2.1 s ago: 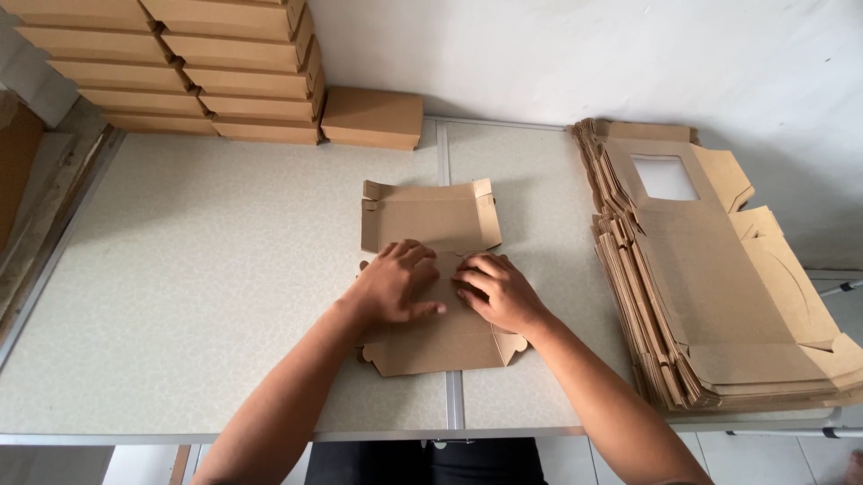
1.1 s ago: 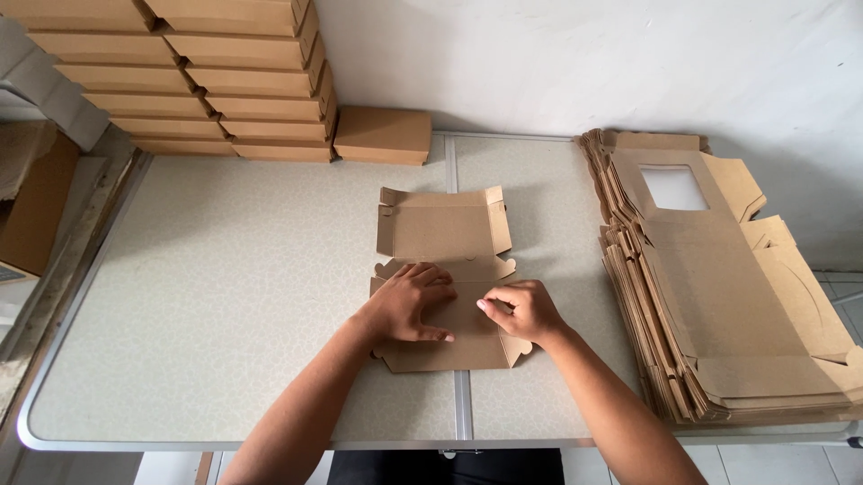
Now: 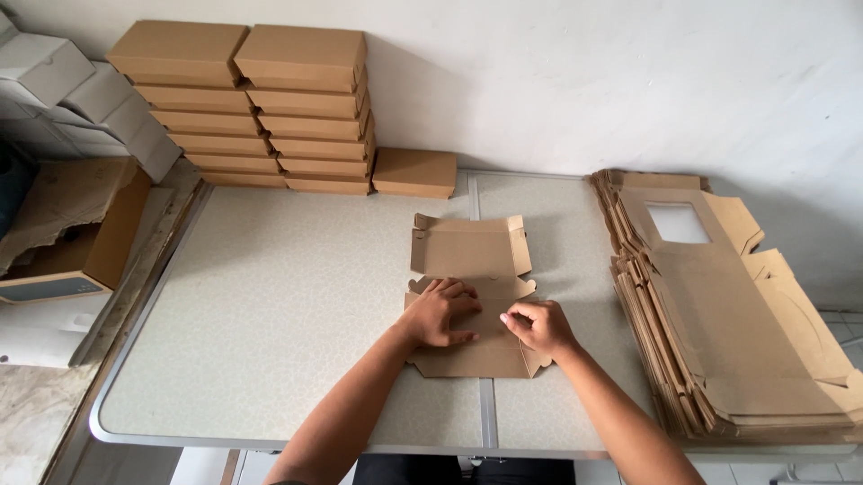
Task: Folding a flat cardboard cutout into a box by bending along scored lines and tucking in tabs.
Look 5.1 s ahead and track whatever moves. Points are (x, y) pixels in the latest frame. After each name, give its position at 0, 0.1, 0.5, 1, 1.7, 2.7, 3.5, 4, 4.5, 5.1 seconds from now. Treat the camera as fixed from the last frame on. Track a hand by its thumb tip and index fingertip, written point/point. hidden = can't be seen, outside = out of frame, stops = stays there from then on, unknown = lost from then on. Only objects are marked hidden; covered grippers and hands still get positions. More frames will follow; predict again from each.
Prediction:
brown cardboard box cutout: (471, 290) (471, 290) (472, 288) (468, 282) (469, 281) (469, 285) (471, 274) (470, 271) stops
left hand: (477, 340)/(477, 310) (477, 340)/(477, 310) (476, 341)/(476, 310) (461, 387)/(481, 326) (464, 340)/(461, 342) (453, 336)/(445, 322) (462, 339)/(456, 297) (478, 341)/(463, 300) (472, 334)/(470, 294) (457, 336)/(464, 294)
right hand: (505, 314)/(508, 321) (504, 316)/(507, 321) (502, 326)/(508, 321) (501, 390)/(499, 329) (505, 339)/(511, 346) (512, 329)/(509, 315) (507, 332)/(506, 303) (493, 331)/(503, 304) (483, 337)/(496, 305) (499, 336)/(499, 305)

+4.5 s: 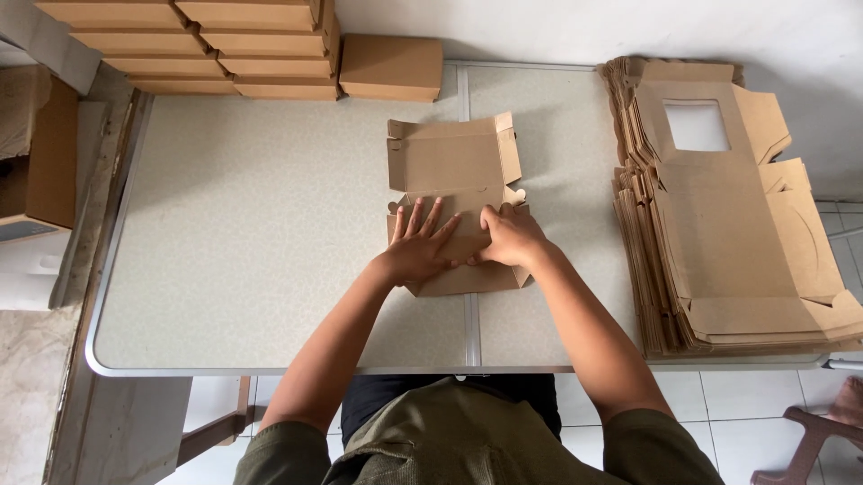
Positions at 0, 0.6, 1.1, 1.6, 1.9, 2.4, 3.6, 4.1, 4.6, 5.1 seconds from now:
left hand: (460, 263)/(459, 219) (444, 265)/(452, 220) (458, 261)/(452, 219) (444, 261)/(450, 217) (436, 262)/(448, 219) (436, 261)/(449, 218) (449, 260)/(446, 220) (444, 268)/(445, 208) (414, 223)/(415, 213) (428, 240)/(411, 252)
right hand: (471, 265)/(487, 230) (488, 266)/(489, 234) (469, 266)/(485, 231) (487, 268)/(486, 238) (495, 266)/(483, 234) (491, 265)/(482, 233) (482, 266)/(481, 235) (489, 249)/(487, 221) (521, 226)/(511, 217) (529, 219)/(530, 213)

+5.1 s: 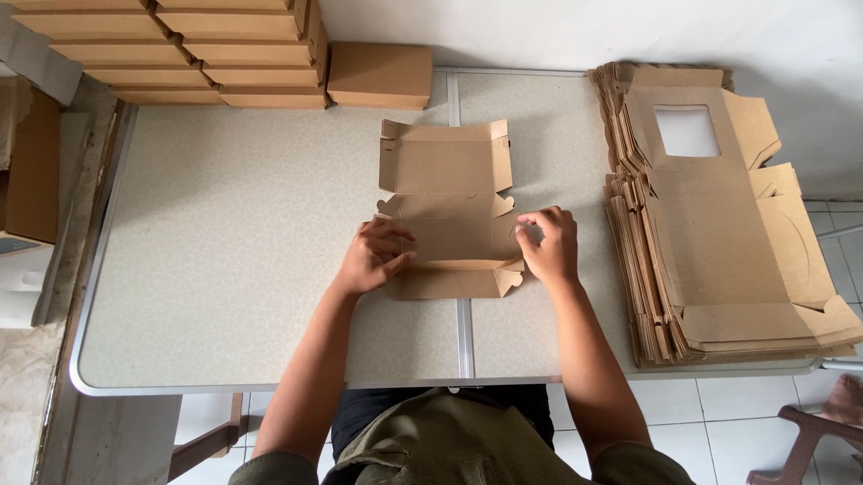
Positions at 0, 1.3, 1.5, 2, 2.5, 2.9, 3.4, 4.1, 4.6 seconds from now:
left hand: (417, 254)/(400, 266) (418, 274)/(420, 261) (422, 275)/(426, 256) (463, 259)/(461, 237) (471, 256)/(463, 231) (473, 258)/(463, 232) (474, 256)/(461, 235) (444, 250)/(430, 212) (431, 270)/(391, 234)
right hand: (520, 230)/(521, 223) (485, 255)/(477, 244) (486, 256)/(479, 241) (488, 254)/(483, 233) (495, 257)/(490, 251) (496, 248)/(493, 249) (497, 244)/(493, 244) (499, 230)/(497, 228) (498, 230)/(492, 219)

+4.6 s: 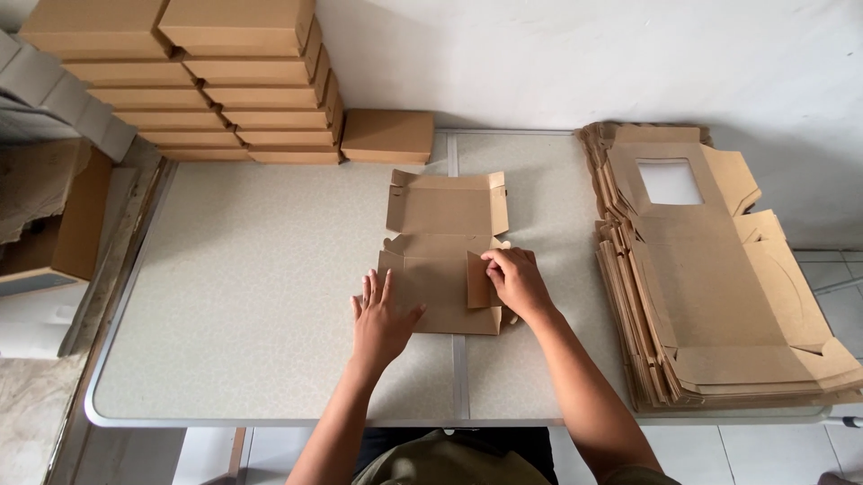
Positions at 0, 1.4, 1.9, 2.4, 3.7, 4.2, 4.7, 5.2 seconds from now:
left hand: (425, 308)/(390, 274) (451, 314)/(445, 293) (409, 276)/(411, 269) (405, 305)/(406, 303) (410, 263)/(411, 264) (415, 295)/(414, 300) (410, 282)/(413, 281) (410, 265)/(414, 268)
right hand: (491, 273)/(485, 262) (457, 297)/(455, 285) (439, 287)/(459, 285) stops

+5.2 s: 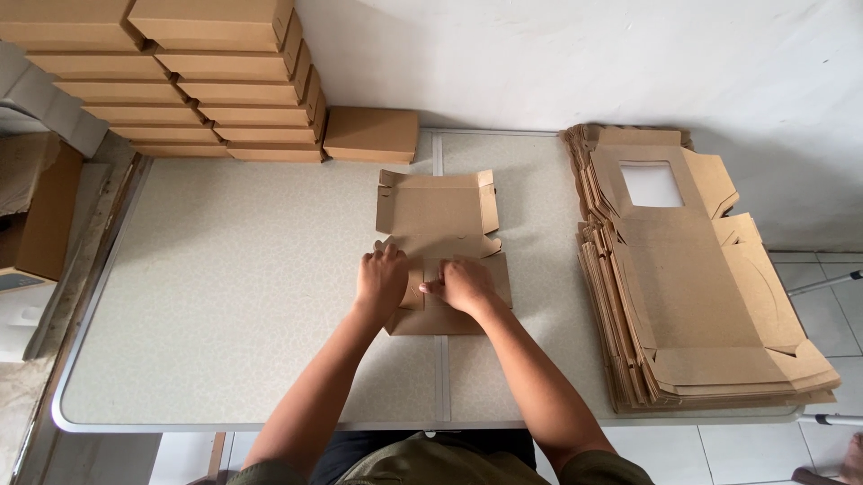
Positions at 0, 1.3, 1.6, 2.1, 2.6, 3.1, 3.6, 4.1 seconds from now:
brown cardboard box cutout: (437, 248) (437, 249) (434, 247) (424, 240) (422, 242) (422, 241) (416, 241) (413, 242)
left hand: (393, 266)/(396, 269) (394, 271)/(393, 269) (393, 269)/(389, 265) (454, 290)/(435, 270) (444, 287)/(431, 284) (449, 292)/(439, 293) (437, 284)/(436, 282) (436, 283)/(435, 281)
right hand: (423, 287)/(444, 285) (455, 299)/(461, 286) (466, 342)/(468, 291) (453, 338)/(459, 293) (449, 324)/(466, 298) (452, 314)/(457, 291) (445, 299)/(463, 275) (441, 300)/(448, 289)

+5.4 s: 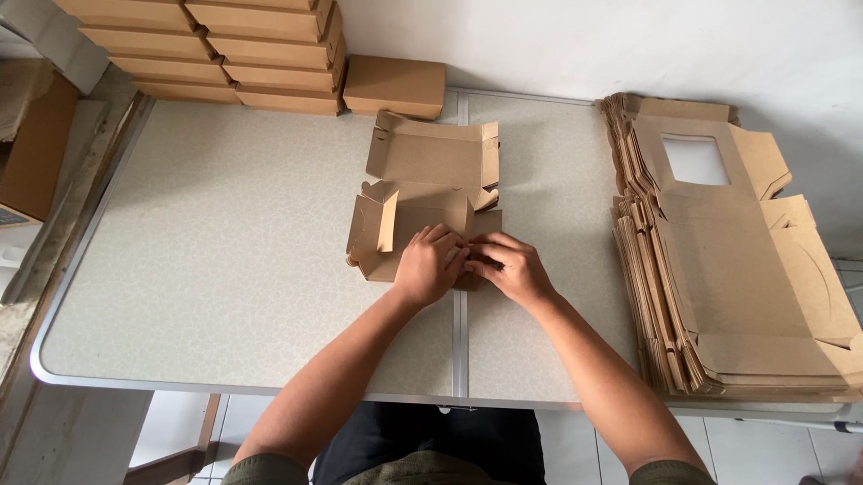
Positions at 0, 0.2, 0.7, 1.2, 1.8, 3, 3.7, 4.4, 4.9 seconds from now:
brown cardboard box cutout: (430, 197) (431, 196) (429, 194) (431, 193) (431, 191) (453, 191) (463, 187) (459, 185) (457, 182)
left hand: (464, 253)/(459, 249) (468, 256)/(462, 255) (465, 257)/(458, 260) (472, 259)/(462, 265) (437, 234)/(437, 232) (429, 247)/(429, 204) (444, 246)/(450, 238) (445, 237)/(441, 236) (448, 239)/(442, 238)
right hand: (465, 265)/(466, 248) (466, 266)/(476, 233) (465, 275)/(467, 235) (472, 268)/(472, 245) (487, 247)/(486, 238) (536, 242)/(516, 222) (461, 267)/(470, 269) (467, 263)/(463, 255) (468, 265)/(463, 258)

